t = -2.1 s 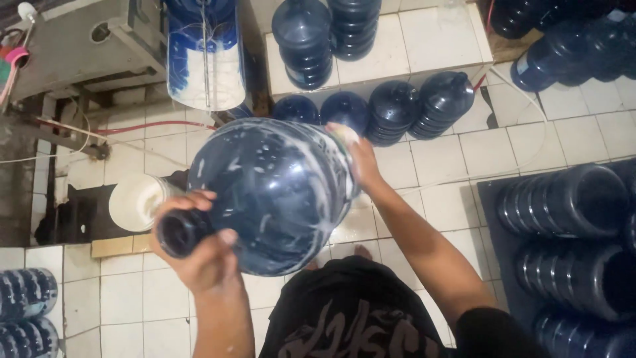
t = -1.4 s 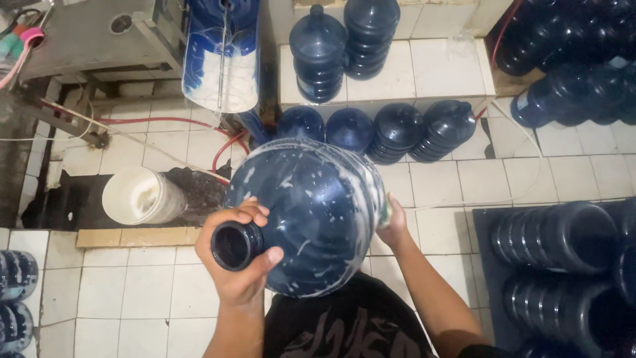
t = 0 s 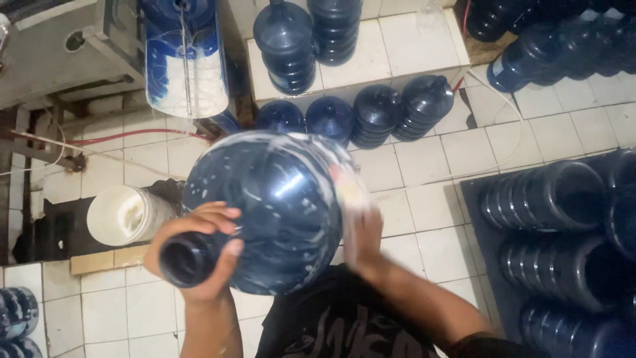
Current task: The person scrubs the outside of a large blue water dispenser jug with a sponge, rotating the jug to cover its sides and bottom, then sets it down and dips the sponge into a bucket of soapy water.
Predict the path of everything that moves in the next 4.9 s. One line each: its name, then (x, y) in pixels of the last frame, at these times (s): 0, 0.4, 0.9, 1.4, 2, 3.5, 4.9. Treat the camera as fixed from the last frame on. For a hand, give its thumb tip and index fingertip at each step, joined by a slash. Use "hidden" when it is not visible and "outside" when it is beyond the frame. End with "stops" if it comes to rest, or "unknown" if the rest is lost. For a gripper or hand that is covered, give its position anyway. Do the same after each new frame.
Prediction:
large soapy blue water jug: (266, 209) (262, 205) (272, 202) (275, 192) (277, 190) (284, 197) (271, 221)
soapy yellow sponge: (350, 189) (343, 182) (353, 185) (336, 218) (347, 183) (351, 153) (352, 164)
left hand: (238, 236)/(211, 222) (241, 229)/(210, 221) (242, 219)/(208, 211) (227, 216)/(188, 208) (241, 224)/(202, 212) (259, 272)/(238, 248) (219, 289)/(195, 262)
right hand: (353, 202)/(339, 180) (350, 181)/(333, 168) (340, 202)/(345, 184) (323, 221)/(329, 205) (336, 193)/(337, 181) (348, 170)/(340, 158) (351, 176)/(349, 166)

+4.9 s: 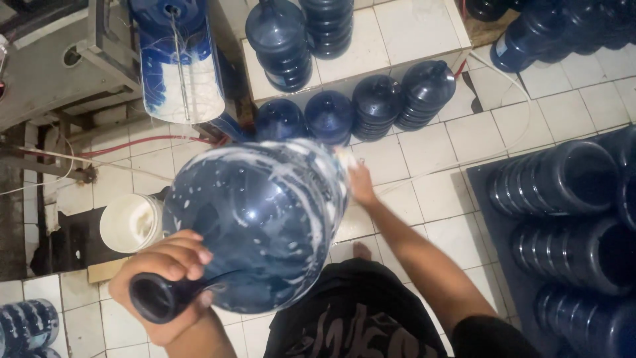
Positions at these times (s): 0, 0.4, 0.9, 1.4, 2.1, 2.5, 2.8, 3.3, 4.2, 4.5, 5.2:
large soapy blue water jug: (254, 223) (250, 188) (244, 189) (248, 215) (244, 220) (246, 228) (244, 213) (239, 193) (268, 206) (275, 206) (272, 191)
soapy yellow sponge: (346, 159) (354, 157) (353, 155) (349, 135) (334, 150) (346, 195) (319, 142) (320, 133) (340, 166) (335, 152) (344, 212)
left hand: (206, 295)/(176, 270) (213, 288)/(174, 274) (206, 271)/(155, 250) (175, 271)/(156, 237) (212, 287)/(175, 268) (198, 266)/(158, 252) (223, 255)/(184, 245) (217, 239)/(174, 234) (258, 227)/(225, 204) (234, 221)/(206, 194) (234, 222)/(194, 195)
right hand: (346, 171)/(343, 161) (348, 172)/(353, 162) (347, 167)/(351, 153) (340, 144)/(335, 133) (336, 165)/(327, 152) (343, 205)/(341, 190) (328, 164)/(314, 150) (328, 151)/(322, 146) (336, 178)/(330, 164) (337, 163)/(328, 152) (333, 207)/(326, 190)

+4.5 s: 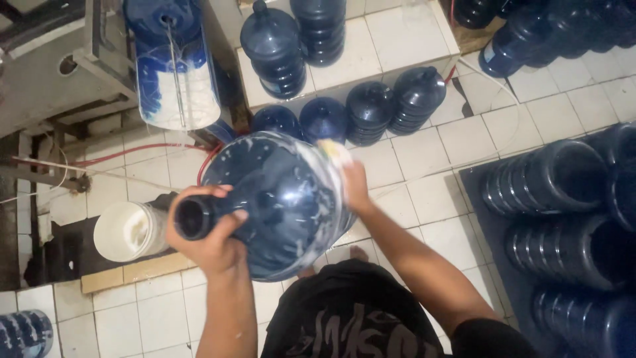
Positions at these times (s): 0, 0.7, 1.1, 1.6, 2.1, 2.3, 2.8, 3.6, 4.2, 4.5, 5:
large soapy blue water jug: (278, 203) (275, 188) (272, 190) (271, 210) (262, 206) (270, 209) (261, 201) (252, 219) (245, 234) (246, 236) (244, 242)
soapy yellow sponge: (334, 153) (344, 212) (351, 200) (361, 203) (356, 190) (351, 145) (361, 174) (353, 178) (349, 150) (366, 195) (356, 186)
left hand: (238, 218)/(210, 191) (238, 218)/(199, 191) (222, 219)/(182, 194) (231, 247)/(191, 219) (244, 250)/(204, 228) (260, 263)/(224, 241) (209, 266)/(157, 242) (193, 274)/(144, 258) (216, 309)/(179, 299) (185, 305)/(133, 293) (162, 309)/(112, 301)
right hand: (336, 164)/(327, 153) (332, 207)/(326, 190) (348, 210)/(343, 190) (360, 214)/(359, 196) (352, 197)/(348, 192) (354, 155)/(345, 142) (356, 187)/(356, 182) (354, 174)/(341, 173) (349, 154)/(343, 154) (363, 205)/(360, 192) (355, 193)/(354, 184)

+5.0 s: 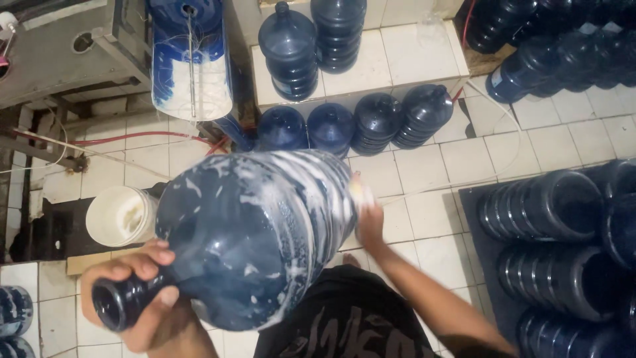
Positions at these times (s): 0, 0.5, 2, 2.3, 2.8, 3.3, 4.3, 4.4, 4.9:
large soapy blue water jug: (254, 235) (256, 229) (291, 220) (303, 219) (297, 216) (290, 211) (292, 220) (296, 217) (305, 216)
soapy yellow sponge: (360, 193) (362, 199) (369, 202) (367, 172) (354, 171) (357, 164) (400, 195) (401, 206) (424, 189)
left hand: (166, 292)/(118, 278) (144, 307)/(99, 291) (277, 242)/(265, 222) (291, 246)/(282, 226) (270, 244)/(255, 217) (230, 247)/(205, 214) (192, 275)/(167, 239) (185, 268)/(161, 235) (191, 236)/(189, 219)
right hand: (358, 199)/(358, 190) (359, 205)/(358, 192) (365, 216)/(365, 210) (361, 191)/(356, 175) (356, 189)/(346, 177) (356, 179)/(353, 165) (397, 189)/(385, 188) (402, 189)/(383, 185) (406, 188)/(407, 180)

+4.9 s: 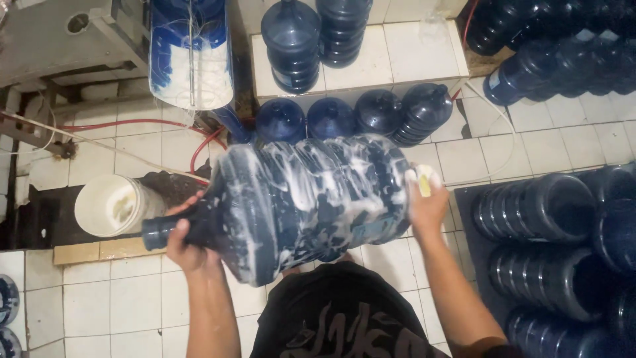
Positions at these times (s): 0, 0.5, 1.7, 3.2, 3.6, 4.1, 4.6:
large soapy blue water jug: (303, 207) (304, 198) (293, 214) (284, 221) (281, 222) (276, 188) (278, 203)
soapy yellow sponge: (424, 181) (361, 172) (385, 173) (368, 143) (386, 206) (339, 224) (389, 182)
left hand: (186, 225)/(184, 208) (235, 223)/(218, 202) (208, 245)/(190, 219) (222, 280)/(197, 250) (196, 262)/(173, 239) (191, 242)/(156, 224) (214, 256)/(177, 233)
right hand: (406, 180)/(407, 172) (351, 184)/(346, 166) (384, 184)/(380, 178) (371, 154)/(367, 139) (381, 212)/(375, 198) (331, 229)/(331, 218) (382, 175)/(384, 167)

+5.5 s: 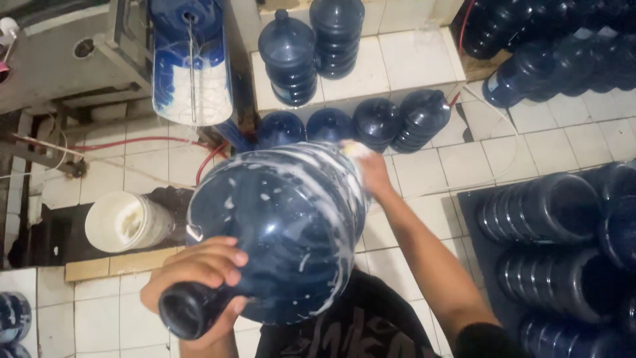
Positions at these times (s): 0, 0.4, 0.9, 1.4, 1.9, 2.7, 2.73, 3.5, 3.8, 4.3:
large soapy blue water jug: (274, 231) (266, 213) (272, 205) (280, 210) (287, 213) (300, 198) (298, 200) (300, 198) (296, 211) (295, 214)
soapy yellow sponge: (354, 150) (346, 181) (376, 166) (376, 192) (362, 189) (322, 176) (326, 189) (317, 148) (317, 152) (295, 187)
left hand: (238, 291)/(210, 274) (207, 252)/(173, 238) (210, 262)/(174, 240) (204, 282)/(168, 253) (246, 264)/(212, 236) (318, 205)/(308, 191) (317, 205)/(307, 191) (351, 237)/(353, 212) (351, 244)/(358, 218) (358, 243)/(365, 219)
right hand: (352, 168)/(348, 161) (345, 186)/(336, 172) (372, 172)/(373, 154) (369, 196)/(370, 180) (361, 195)/(356, 193) (317, 198)/(308, 177) (316, 208)/(308, 186) (320, 164)/(305, 157) (312, 172)/(296, 167) (296, 191)/(282, 181)

